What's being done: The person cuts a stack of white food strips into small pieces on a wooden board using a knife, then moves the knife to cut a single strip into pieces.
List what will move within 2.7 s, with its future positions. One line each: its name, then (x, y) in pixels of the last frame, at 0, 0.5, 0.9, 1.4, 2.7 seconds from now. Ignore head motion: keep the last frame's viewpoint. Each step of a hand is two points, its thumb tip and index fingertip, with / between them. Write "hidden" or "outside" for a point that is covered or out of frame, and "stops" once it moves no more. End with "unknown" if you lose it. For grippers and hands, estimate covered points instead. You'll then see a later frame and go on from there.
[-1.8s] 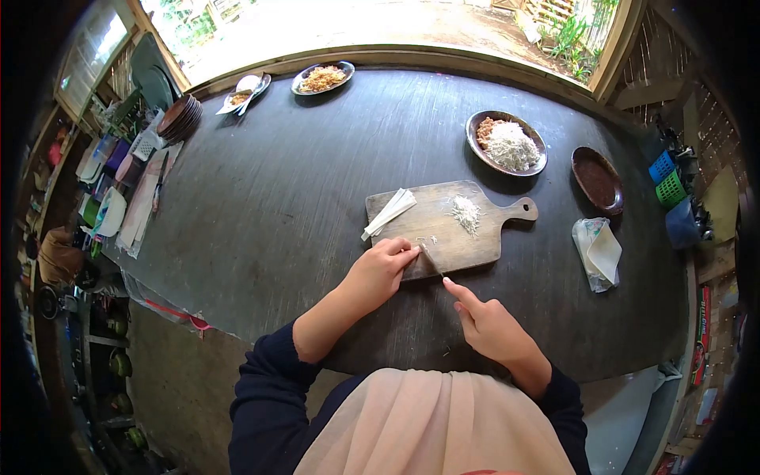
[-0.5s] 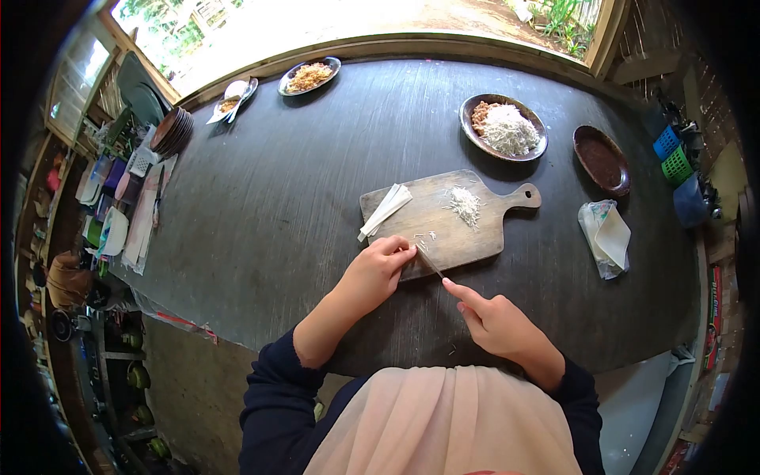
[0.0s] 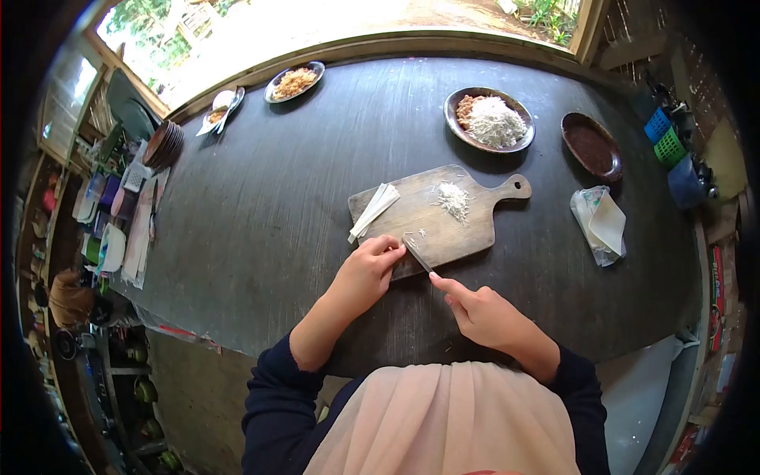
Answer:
right hand: (452, 302)/(435, 278) (451, 308)/(435, 281) (453, 306)/(436, 280) (450, 306)/(433, 281) (455, 318)/(443, 284)

